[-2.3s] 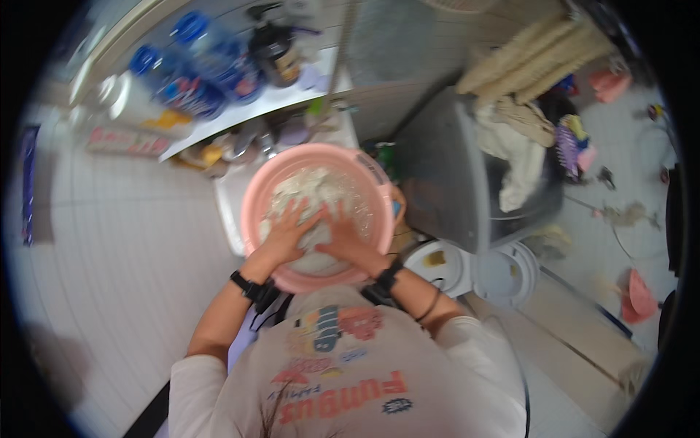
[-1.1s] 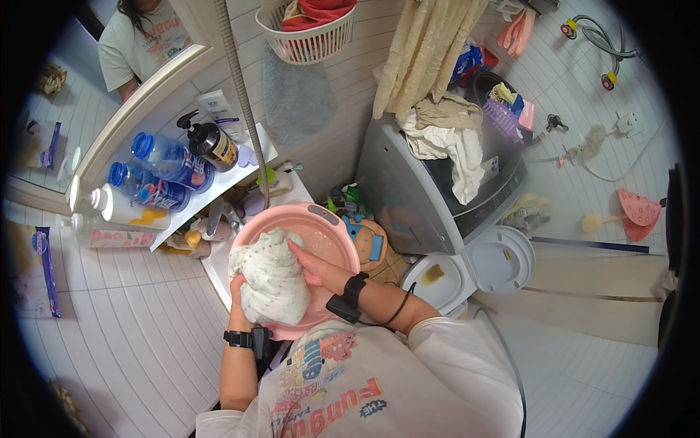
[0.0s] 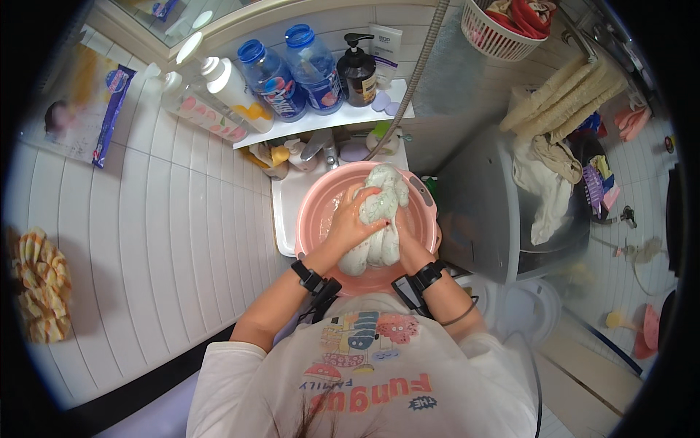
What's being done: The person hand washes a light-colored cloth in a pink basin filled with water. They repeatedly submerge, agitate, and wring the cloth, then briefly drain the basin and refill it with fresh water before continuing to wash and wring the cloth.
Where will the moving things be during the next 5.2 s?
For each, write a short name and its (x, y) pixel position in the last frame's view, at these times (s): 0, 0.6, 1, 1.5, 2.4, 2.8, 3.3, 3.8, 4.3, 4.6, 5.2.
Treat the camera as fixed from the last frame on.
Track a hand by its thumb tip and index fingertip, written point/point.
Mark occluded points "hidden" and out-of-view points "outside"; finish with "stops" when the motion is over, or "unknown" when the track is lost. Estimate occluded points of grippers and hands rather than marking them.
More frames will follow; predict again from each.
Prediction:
white patterned cloth: (377, 219) (368, 223) (362, 233) (373, 239) (371, 241) (368, 242) (366, 244) (369, 232) (374, 234) (368, 227) (356, 216)
left hand: (386, 223)/(378, 189) (363, 195)/(362, 184) (355, 202)/(353, 190) (371, 224)/(366, 211) (359, 260)/(363, 226) (357, 248)/(358, 225) (351, 265)/(357, 217) (359, 242)/(363, 205) (358, 253)/(366, 228) (368, 216)/(367, 200) (344, 212)/(351, 194)
right hand: (386, 198)/(370, 197) (377, 201)/(377, 190) (359, 207)/(362, 192) (391, 188)/(378, 193) (365, 242)/(376, 210) (365, 231)/(375, 206) (367, 255)/(371, 225) (369, 226)/(374, 203) (375, 257)/(383, 237) (369, 224)/(379, 200) (391, 191)/(369, 190)

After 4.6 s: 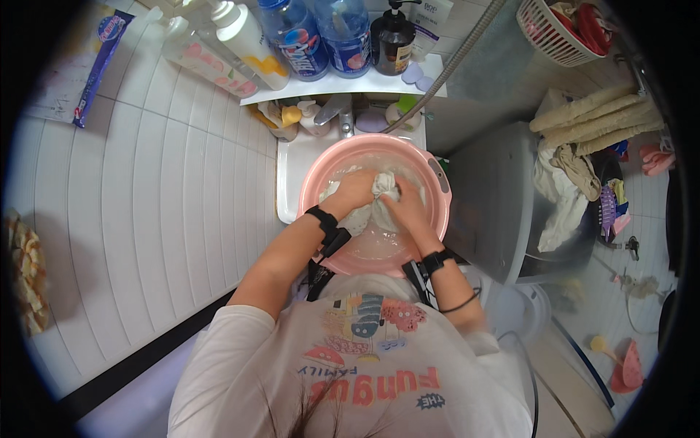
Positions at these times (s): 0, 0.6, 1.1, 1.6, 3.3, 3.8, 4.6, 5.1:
white patterned cloth: (375, 203) (366, 191) (369, 196) (381, 198) (367, 193) (357, 200) (373, 211) (376, 220)
left hand: (377, 192)/(378, 175) (355, 186)/(364, 167) (368, 177)/(377, 180) (380, 202)/(377, 161) (350, 154)/(369, 153) (312, 182)/(320, 165) (358, 240)/(386, 198) (358, 226)/(358, 215)
right hand: (378, 200)/(391, 176) (406, 170)/(383, 165) (358, 207)/(377, 169) (409, 165)/(389, 160) (375, 230)/(389, 180) (416, 219)/(410, 193) (379, 235)/(391, 195) (385, 225)/(393, 211)

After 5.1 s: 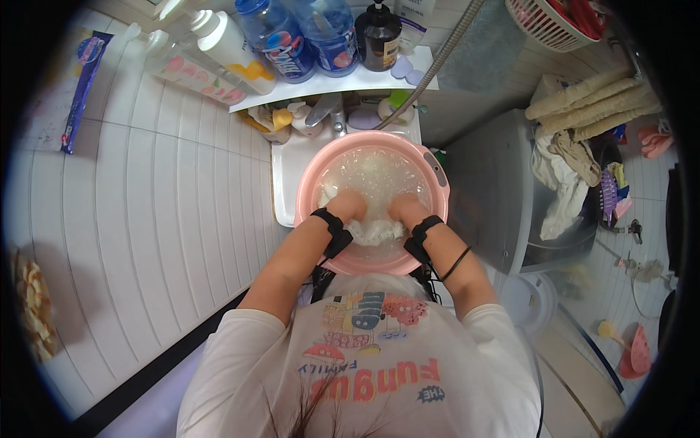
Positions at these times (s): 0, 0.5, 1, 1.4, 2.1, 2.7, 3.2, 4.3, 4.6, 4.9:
white patterned cloth: (375, 217) (367, 212) (365, 209) (366, 217) (369, 217) (366, 201) (349, 206) (369, 211) (367, 209) (366, 204)
left hand: (357, 225)/(357, 213) (346, 221)/(363, 195) (357, 202)/(364, 179) (355, 207)/(366, 175) (350, 213)/(367, 186) (355, 197)/(362, 172) (327, 209)/(351, 173) (355, 247)/(374, 196) (358, 222)/(370, 191) (364, 191)/(369, 180)
right hand: (385, 221)/(392, 207) (373, 228)/(381, 196) (369, 214)/(377, 171) (371, 216)/(372, 190) (380, 230)/(388, 204) (396, 190)/(407, 182) (395, 182)/(371, 181) (383, 232)/(381, 185) (379, 222)/(393, 208) (381, 180)/(389, 170)

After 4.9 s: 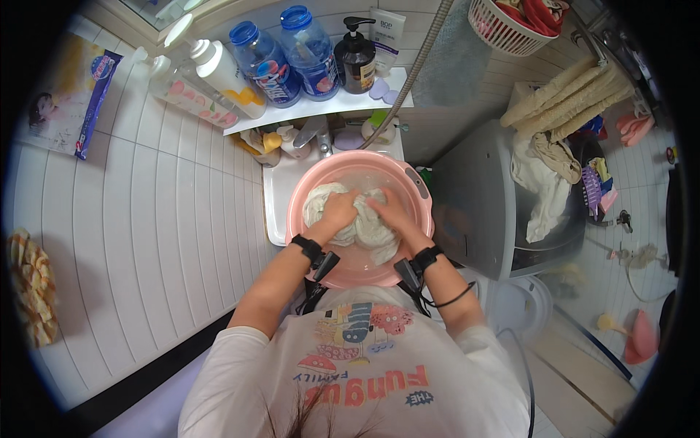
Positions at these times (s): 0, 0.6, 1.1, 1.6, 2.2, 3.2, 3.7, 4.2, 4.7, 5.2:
white patterned cloth: (354, 221) (348, 216) (346, 204) (368, 211) (359, 216) (353, 226) (355, 211) (357, 215) (361, 217) (355, 216)
left hand: (351, 209)/(356, 198) (325, 190)/(341, 187) (324, 177)/(326, 169) (377, 214)/(365, 184) (359, 199)/(360, 193) (343, 242)/(353, 213) (336, 223)/(362, 194) (354, 219)/(359, 192) (358, 226)/(365, 199) (356, 192)/(365, 184)
right hand: (367, 197)/(375, 188) (374, 195)/(357, 197) (345, 208)/(350, 187) (371, 191)/(355, 188) (371, 196)/(365, 195) (370, 220)/(373, 201) (377, 228)/(379, 197) (369, 224)/(373, 193) (382, 242)/(379, 223) (381, 192)/(378, 187)

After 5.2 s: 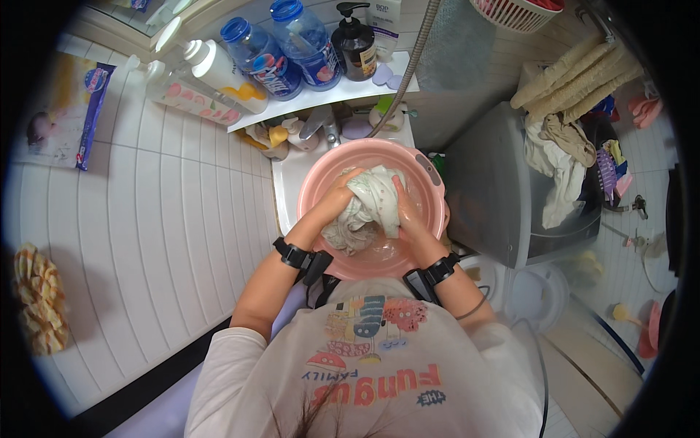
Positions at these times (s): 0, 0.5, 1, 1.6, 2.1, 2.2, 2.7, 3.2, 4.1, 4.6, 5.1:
white patterned cloth: (366, 206) (365, 202) (369, 199) (370, 200) (367, 204) (367, 204) (360, 212) (374, 219) (363, 214) (365, 215) (351, 190)
left hand: (365, 182)/(375, 173) (361, 192)/(348, 163) (392, 200)/(372, 173) (348, 155)/(361, 158) (339, 197)/(341, 170) (333, 201)/(337, 167) (313, 183)/(311, 177) (347, 242)/(364, 219) (310, 210)/(300, 205) (327, 196)/(319, 180) (341, 176)/(357, 162)
right hand: (392, 181)/(390, 176) (372, 182)/(374, 169) (386, 174)/(368, 169) (398, 161)/(378, 163) (408, 199)/(398, 165) (414, 199)/(402, 168) (415, 218)/(404, 206) (413, 209)/(400, 201) (451, 188)/(441, 200) (419, 184)/(417, 179) (370, 241)/(368, 184)

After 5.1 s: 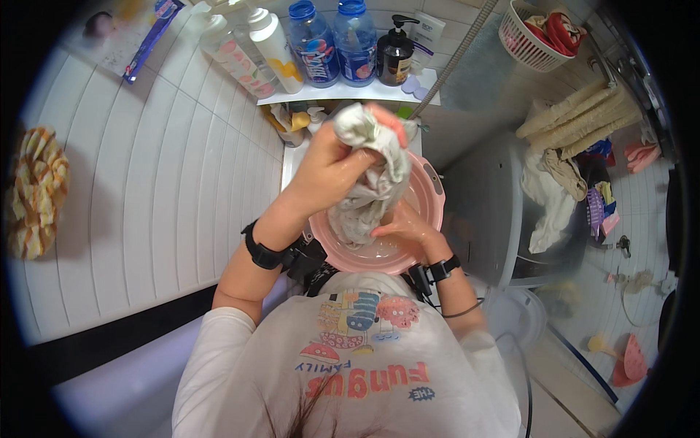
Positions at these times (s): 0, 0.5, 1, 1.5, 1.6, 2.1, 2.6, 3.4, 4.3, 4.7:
white patterned cloth: (370, 175) (342, 151) (369, 206) (372, 224) (373, 226) (370, 223) (372, 215) (372, 225) (374, 200) (369, 214)
left hand: (378, 149)/(395, 139) (267, 77)/(301, 63) (349, 197)/(346, 179) (354, 226)/(366, 200) (352, 228)/(359, 215) (345, 239)/(358, 201) (351, 205)/(359, 190) (354, 225)/(362, 200) (365, 199)/(365, 171) (345, 218)/(350, 210)
right hand: (371, 233)/(377, 180) (416, 189)/(406, 173) (388, 207)/(402, 175) (378, 222)/(388, 215) (380, 223)/(391, 220) (366, 221)/(375, 203) (375, 212)/(378, 190) (376, 222)/(382, 196) (392, 206)/(390, 181) (371, 224)/(377, 214)

